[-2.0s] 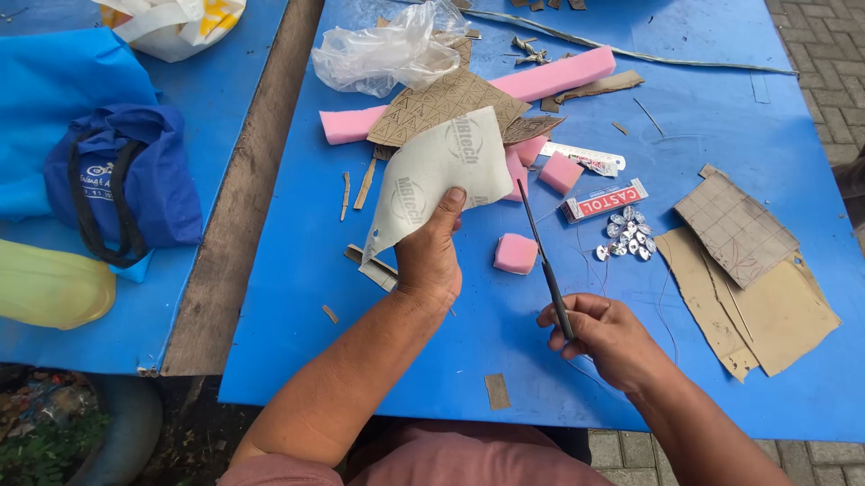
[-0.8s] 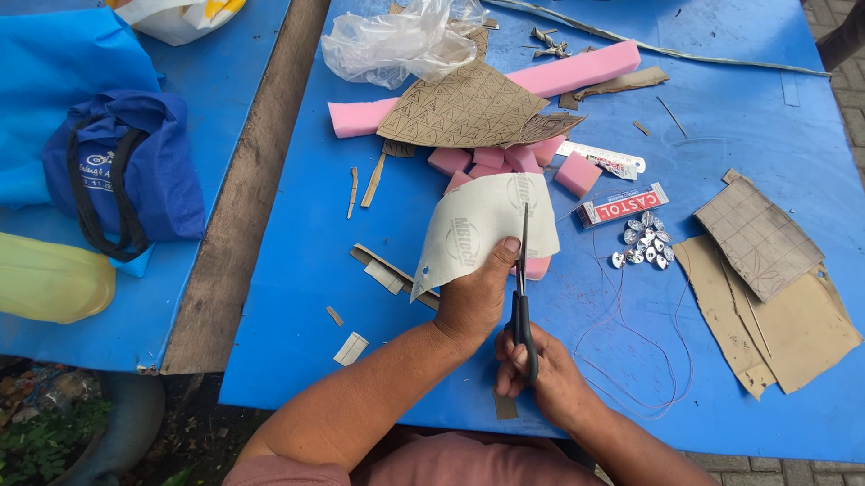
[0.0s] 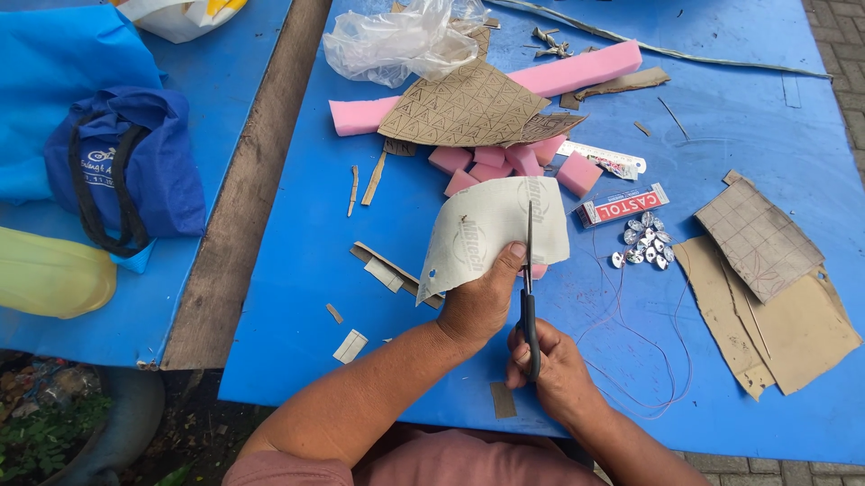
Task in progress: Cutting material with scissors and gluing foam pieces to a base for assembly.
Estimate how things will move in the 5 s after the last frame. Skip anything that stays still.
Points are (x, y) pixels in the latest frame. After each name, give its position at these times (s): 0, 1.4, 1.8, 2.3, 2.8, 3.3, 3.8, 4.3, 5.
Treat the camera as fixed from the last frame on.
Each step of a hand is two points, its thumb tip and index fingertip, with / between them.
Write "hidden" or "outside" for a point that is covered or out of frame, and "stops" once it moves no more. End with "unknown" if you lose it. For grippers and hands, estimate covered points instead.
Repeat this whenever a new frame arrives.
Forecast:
black-handled scissors: (528, 292) (528, 294) (528, 292) (531, 293) (529, 295) (535, 293) (549, 297) (566, 301) (575, 322)
large white-backed leatherette sheet: (492, 229) (494, 237) (493, 238) (499, 239) (503, 236) (505, 243) (516, 245) (521, 267) (523, 297)
left hand: (517, 241)/(522, 223) (519, 247)/(513, 222) (519, 247)/(514, 223) (524, 249)/(521, 227) (525, 242)/(512, 212) (524, 250)/(520, 226) (528, 341)/(512, 351) (509, 270)/(531, 157) (514, 306)/(519, 272)
right hand: (514, 346)/(514, 352) (524, 351)/(514, 354) (520, 346)/(518, 358) (526, 347)/(521, 358) (523, 350)/(513, 354) (528, 350)/(512, 350) (573, 370)/(551, 366) (630, 353)/(579, 370) (648, 361)/(599, 375)

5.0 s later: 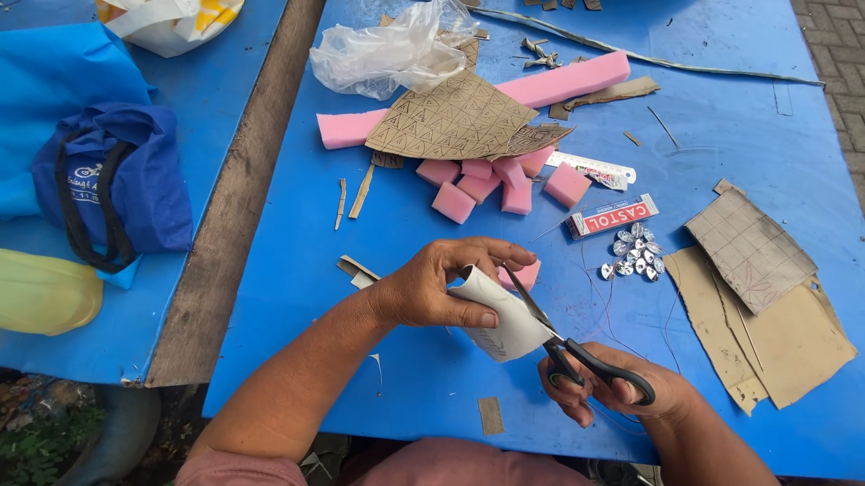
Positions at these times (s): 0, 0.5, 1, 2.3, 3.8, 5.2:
black-handled scissors: (557, 340) (560, 347) (553, 341) (544, 348) (563, 334) (496, 275)
large white-backed leatherette sheet: (503, 316) (506, 318) (498, 323) (498, 322) (508, 305) (489, 253)
left hand: (494, 325)/(499, 291) (509, 326)/(521, 309) (525, 323)/(516, 305) (507, 330)/(510, 310) (502, 297)/(517, 245) (477, 212)/(487, 231)
right hand: (626, 383)/(583, 394) (628, 395)/(585, 401) (618, 392)/(580, 397) (591, 400)/(584, 399) (621, 387)/(585, 391) (526, 307)/(472, 337)

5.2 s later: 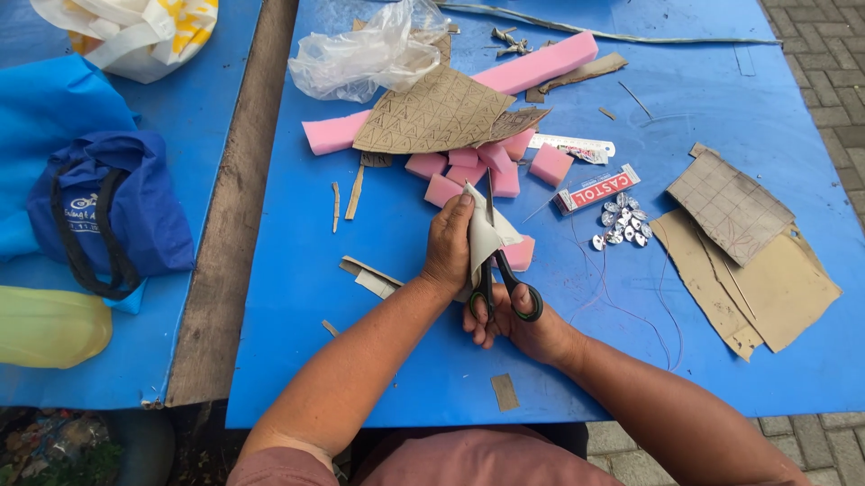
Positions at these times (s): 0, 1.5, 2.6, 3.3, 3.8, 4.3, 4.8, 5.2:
black-handled scissors: (493, 257) (558, 228) (547, 242) (553, 232) (558, 232) (550, 237) stops
large white-backed leatherette sheet: (484, 238) (524, 193) (520, 205) (530, 207) (535, 210) (534, 212) (537, 222) (534, 224)
left hand: (468, 200)/(479, 217) (515, 207)/(514, 194) (522, 238)/(520, 225) (518, 226)/(515, 210) (517, 214)/(520, 223) (519, 215)/(522, 227) (527, 228)/(529, 239) (528, 233)/(533, 239)
right hand: (526, 283)/(477, 319) (606, 261)/(568, 293) (597, 284)/(573, 304) (594, 266)/(573, 294) (610, 271)/(576, 295) (595, 279)/(575, 300) (602, 275)/(572, 304) (594, 275)/(574, 301)

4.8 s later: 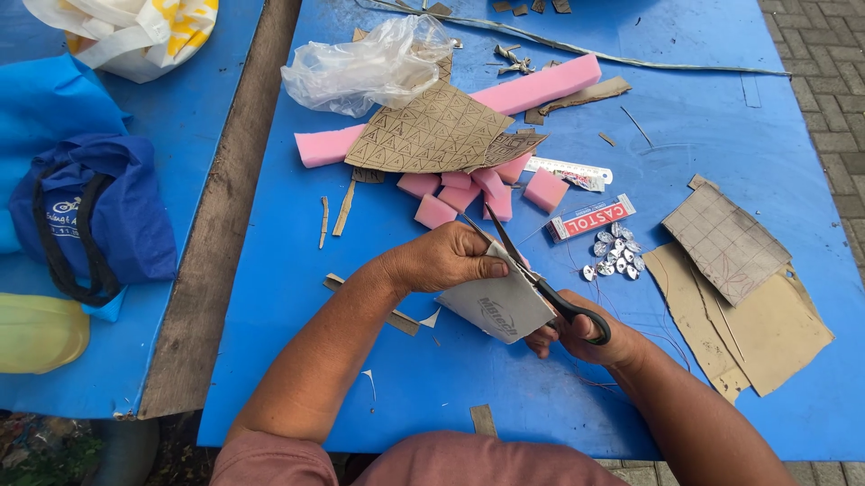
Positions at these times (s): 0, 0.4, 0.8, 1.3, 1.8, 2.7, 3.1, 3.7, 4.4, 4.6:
black-handled scissors: (535, 281) (532, 276) (533, 276) (528, 276) (528, 276) (580, 217) (581, 208) (541, 239) (542, 225) (542, 225)
large white-backed leatherette sheet: (497, 300) (494, 301) (494, 306) (493, 306) (495, 314) (441, 285) (451, 285) stops
small rectangular leatherette piece: hidden hidden hidden hidden hidden (523, 263) (517, 238) (482, 238) (548, 252) (561, 260)
left hand: (510, 263)/(512, 274) (511, 269)/(516, 275) (512, 273)/(521, 277) (514, 274)/(515, 283) (515, 279)/(513, 288) (454, 234)/(466, 207) (503, 233)/(507, 238) (480, 233)/(479, 241) (526, 269)/(516, 234) (506, 283)/(494, 248)
right hand: (583, 319)/(554, 341) (576, 317)/(556, 338) (579, 316)/(553, 340) (572, 317)/(558, 341) (560, 323)/(540, 346) (550, 263)/(568, 244) (560, 252)/(567, 242) (546, 274)/(569, 276) (557, 255)/(561, 254) (569, 252)/(571, 248)

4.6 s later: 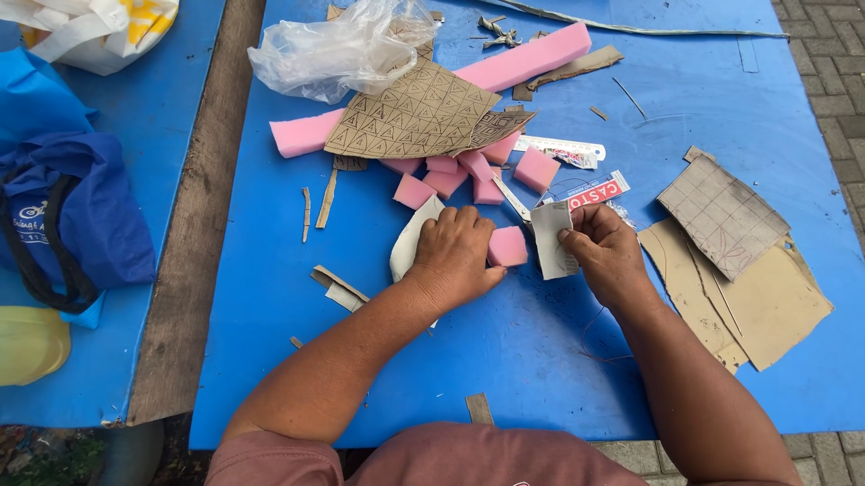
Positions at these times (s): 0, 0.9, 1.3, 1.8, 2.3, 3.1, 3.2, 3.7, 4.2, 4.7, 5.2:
small rectangular leatherette piece: (554, 240) (555, 247) (519, 261) (519, 258) (520, 260) (525, 271) (522, 265) (525, 242) (536, 252) (533, 244) (536, 242)
crumpled glue tube: (576, 158) (576, 158) (576, 158) (560, 202) (544, 244) (544, 217) (541, 212) (592, 227) (579, 246) (585, 251) (581, 245)
pink foam cube: (537, 170) (537, 170) (537, 170) (535, 153) (513, 197) (514, 220) (514, 216) stops
red and white Castol box: (588, 196) (588, 196) (588, 196) (571, 217) (598, 187) stops
left hand: (497, 267)/(484, 231) (489, 243)/(519, 227) (527, 246)/(527, 249) (507, 244)/(513, 249) (504, 233)/(508, 244) (523, 243)/(507, 262) (516, 251)/(511, 258) (503, 229)/(513, 234) (509, 240)/(517, 253) (506, 241)/(514, 252) (512, 242)/(522, 245)
right hand: (561, 231)/(564, 227) (558, 231)/(561, 226) (559, 220)/(560, 216) (570, 157)/(573, 158) (557, 251)/(534, 225) (527, 249)/(537, 212) (528, 237)/(536, 216) (576, 241)/(584, 218) (551, 251)/(569, 234) (560, 247)/(575, 238) (556, 243)/(572, 231)

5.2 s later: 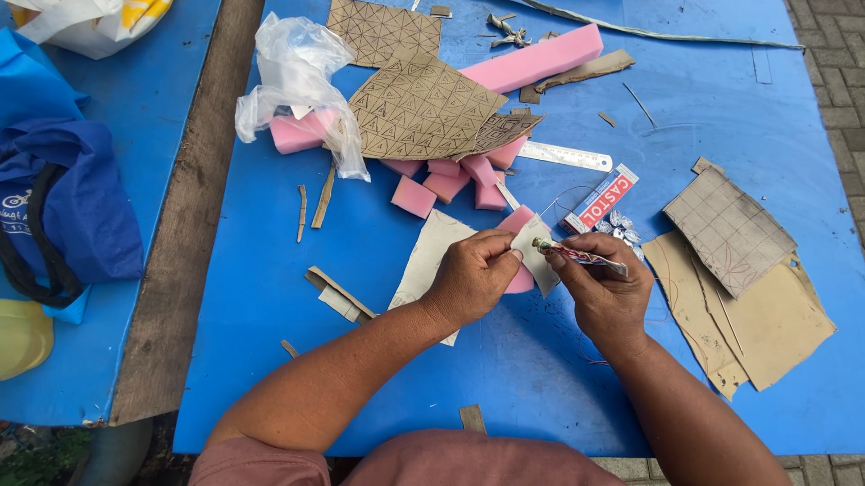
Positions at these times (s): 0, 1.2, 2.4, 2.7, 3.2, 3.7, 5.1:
small rectangular leatherette piece: (538, 254) (543, 261) (543, 257) (544, 260) (546, 261) (545, 259) (521, 224)
crumpled glue tube: (584, 258) (596, 253) (591, 259) (593, 260) (591, 266) (592, 262) (512, 302)
left hand: (513, 253)/(523, 257) (518, 249)/(525, 262) (520, 256)/(526, 267) (523, 257)/(532, 262) (526, 257)/(534, 264) (523, 258)/(532, 266) (497, 221)/(505, 219)
right hand: (558, 256)/(575, 244) (563, 250)/(579, 241) (555, 256)/(574, 253) (561, 255)/(580, 253) (556, 257)/(576, 256) (560, 247)/(578, 252) (580, 244)/(585, 231)

